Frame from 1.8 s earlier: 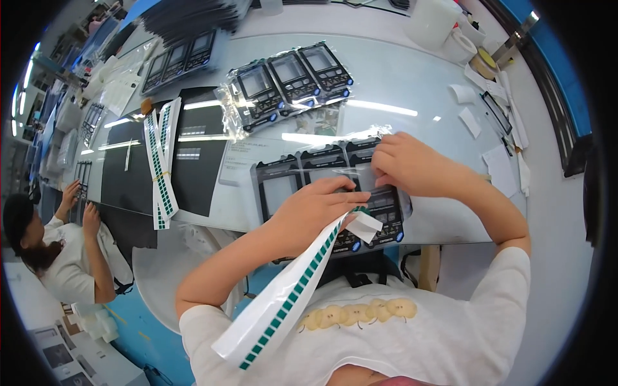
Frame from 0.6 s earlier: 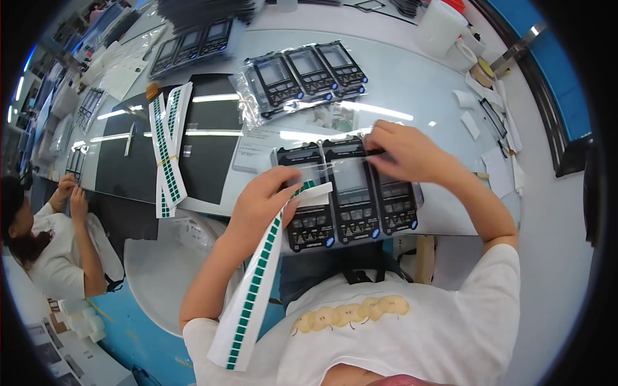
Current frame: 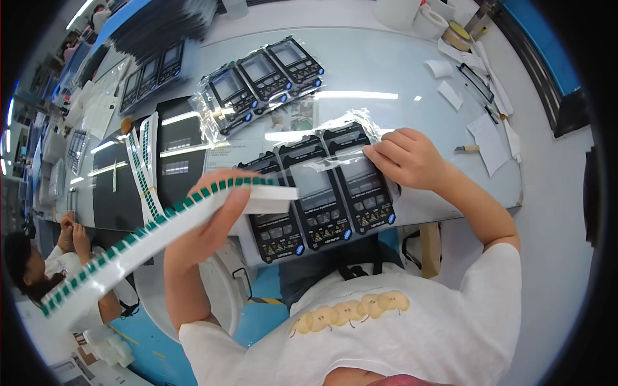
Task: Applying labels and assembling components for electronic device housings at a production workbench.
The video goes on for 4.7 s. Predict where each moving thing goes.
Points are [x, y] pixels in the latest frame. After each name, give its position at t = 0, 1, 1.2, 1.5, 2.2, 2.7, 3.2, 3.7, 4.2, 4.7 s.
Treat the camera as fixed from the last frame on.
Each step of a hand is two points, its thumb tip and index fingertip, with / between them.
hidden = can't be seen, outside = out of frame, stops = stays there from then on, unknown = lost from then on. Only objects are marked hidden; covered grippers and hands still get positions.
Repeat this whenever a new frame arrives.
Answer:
white backing strip with green labels: [159, 232] [257, 222] [304, 259] [331, 251] [334, 248] [333, 254] [312, 260] [232, 236] [294, 271] [297, 271]
small green label: hidden [372, 131] [364, 133] [363, 133] [363, 135] [363, 139] hidden hidden hidden hidden
small green label: hidden hidden hidden hidden hidden hidden hidden [335, 158] [327, 146] [326, 148]
left hand: [243, 193]/[250, 182] [342, 162]/[350, 154] [347, 180]/[360, 157] [344, 189]/[358, 164] [344, 185]/[358, 162] [346, 187]/[358, 162] [338, 191]/[347, 169] [308, 165]/[318, 154] [306, 203]/[321, 175] [310, 203]/[322, 175]
right hand: [382, 160]/[369, 148] [378, 136]/[381, 143] [365, 129]/[371, 139] [363, 132]/[370, 143] [363, 134]/[370, 144] [367, 144]/[374, 140] [366, 157]/[356, 148] [337, 152]/[341, 158] [327, 146]/[335, 154] [326, 147]/[334, 155]

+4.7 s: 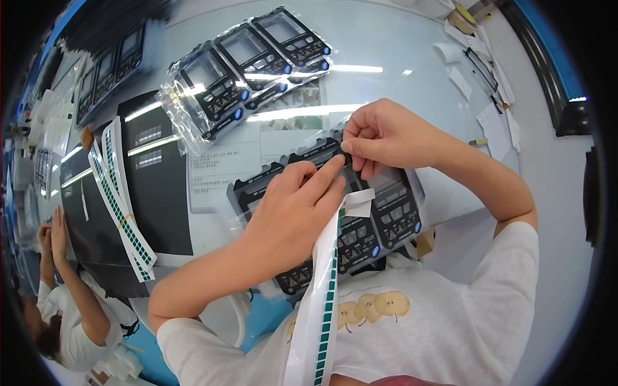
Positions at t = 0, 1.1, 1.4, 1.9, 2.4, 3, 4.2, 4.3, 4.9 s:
white backing strip with green labels: [322, 294] [325, 297] [323, 298] [325, 299] [203, 291] [239, 314] [275, 318] [276, 318] [168, 308]
left hand: [325, 213]/[339, 182] [333, 212]/[340, 181] [331, 211]/[340, 181] [333, 210]/[341, 179] [275, 208]/[277, 184] [274, 230]/[286, 196] [280, 230]/[291, 199] [280, 230]/[291, 198] [242, 282]/[275, 270]
right hand: [343, 147]/[351, 155] [348, 157]/[356, 152] [349, 153]/[356, 150] [347, 156]/[356, 150] [345, 184]/[331, 176] [291, 168]/[302, 171] [299, 179]/[307, 172] [299, 179]/[307, 172] [377, 219]/[366, 220]

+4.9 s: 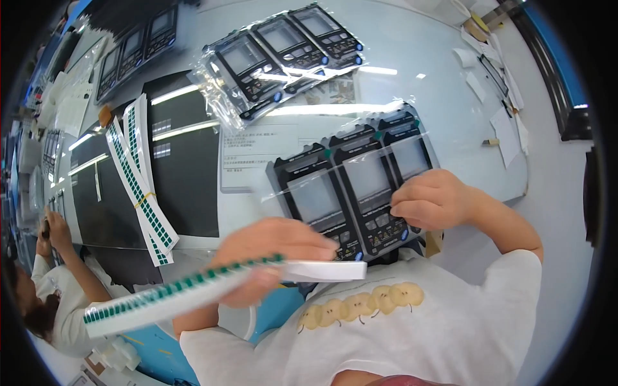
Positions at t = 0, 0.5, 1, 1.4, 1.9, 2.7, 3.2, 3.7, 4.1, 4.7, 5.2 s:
white backing strip with green labels: [198, 288] [260, 293] [215, 282] [168, 256] [231, 278] [216, 288] [283, 240] [360, 275] [385, 248] [366, 274] [305, 311]
sheet of three black faceplates: [362, 188] [363, 189] [360, 186] [362, 188] [359, 186] [285, 58] stops
sheet of three black faceplates: hidden hidden hidden hidden hidden [381, 195] [382, 194] [365, 193] [363, 199] [373, 191] [372, 190]
left hand: [286, 258]/[317, 247] [267, 215]/[289, 187] [253, 177]/[271, 157] [186, 202]/[206, 167] [286, 216]/[307, 181] [242, 242]/[261, 196] [398, 179]/[403, 164] [384, 177]/[391, 157] [392, 173]/[393, 153] [377, 182]/[389, 160] [336, 211]/[349, 188]
right hand: [404, 206]/[396, 206] [419, 151]/[420, 125] [406, 127]/[415, 122] [420, 126]/[428, 124] [413, 110]/[419, 109] [357, 24]/[360, 15] [403, 123]/[403, 109] [401, 122]/[401, 115] [409, 123]/[409, 112] [414, 148]/[418, 143] [371, 152]/[373, 141]

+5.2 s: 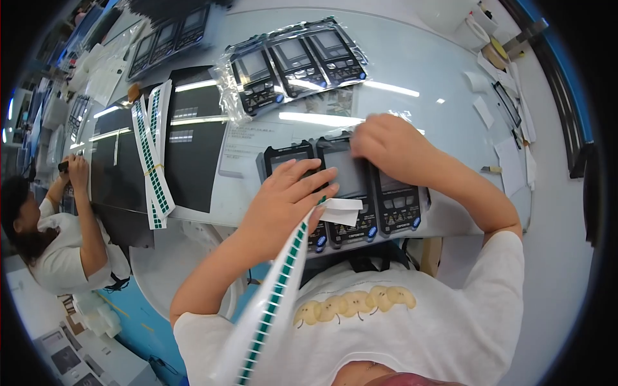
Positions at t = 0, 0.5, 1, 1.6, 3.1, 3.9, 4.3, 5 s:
white backing strip with green labels: [270, 294] [278, 299] [265, 294] [263, 303] [181, 183] [214, 206] [213, 236] [253, 270]
small green label: hidden hidden hidden hidden hidden [313, 181] [321, 146] [315, 146]
left hand: [317, 208]/[332, 189] [299, 208]/[307, 183] [283, 206]/[289, 183] [278, 217]/[284, 200] [271, 163]/[293, 164] [282, 189]/[294, 178] [284, 194]/[307, 179] [296, 205]/[309, 178]
right hand: [359, 160]/[361, 149] [311, 157]/[314, 146] [276, 158]/[280, 145] [280, 180]/[267, 172] [331, 212]/[316, 198] [320, 180]/[330, 181] [321, 144]/[329, 154] [316, 147]/[324, 154]

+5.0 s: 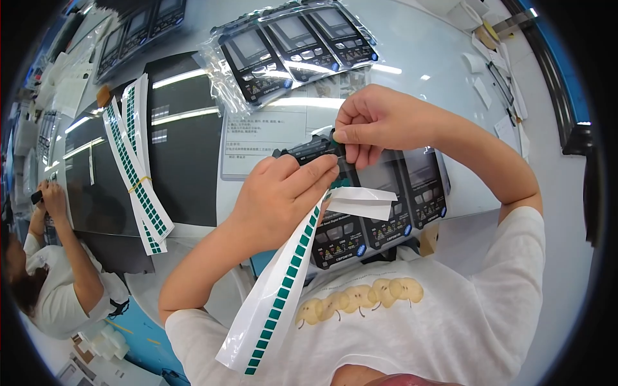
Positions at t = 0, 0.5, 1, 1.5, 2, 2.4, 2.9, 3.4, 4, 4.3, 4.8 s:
white backing strip with green labels: [280, 285] [294, 285] [298, 282] [274, 278] [279, 200] [282, 208] [330, 272] [340, 275] [350, 274] stops
small green label: hidden hidden hidden hidden hidden [402, 147] [383, 122] [379, 122] [381, 131] [383, 135] [385, 142]
left hand: [316, 203]/[329, 173] [318, 199]/[331, 172] [318, 195]/[329, 173] [305, 201]/[329, 171] [381, 159]/[383, 149] [379, 157]/[381, 146] [364, 189]/[378, 162] [354, 190]/[380, 161] [362, 188]/[376, 162] stops
right hand: [336, 137]/[343, 144] [340, 143]/[348, 146] [342, 149]/[349, 144] [408, 151]/[403, 133] [426, 158]/[414, 147] [407, 148]/[411, 149] [386, 124]/[390, 133] [382, 125]/[387, 134] [387, 136]/[392, 137] stops

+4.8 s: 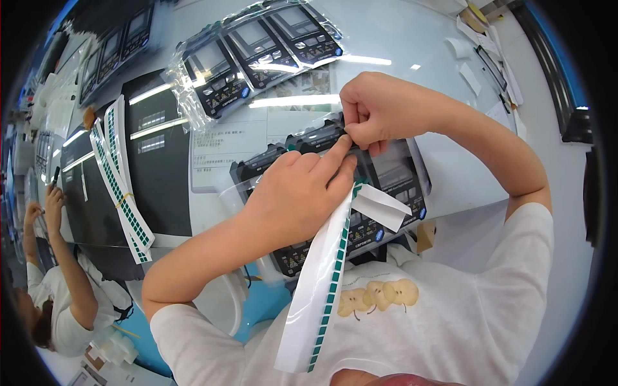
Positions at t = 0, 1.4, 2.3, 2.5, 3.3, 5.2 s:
white backing strip with green labels: [322, 280] [281, 165] [358, 252] [360, 250] [371, 247] [324, 336]
sheet of three black faceplates: [335, 193] [335, 193] [335, 193] [335, 193] [335, 193] [325, 183]
small green label: [351, 143] hidden [350, 127] stops
left hand: [331, 188]/[343, 162] [386, 135]/[376, 137] [366, 177]/[388, 144] [367, 175]/[390, 143] [369, 174]/[385, 147] [370, 274]/[393, 252]
right hand: [354, 134]/[361, 131] [413, 120]/[402, 120] [387, 109]/[392, 121] [388, 109]/[393, 121] [395, 125]/[402, 121] [424, 218]/[430, 210]

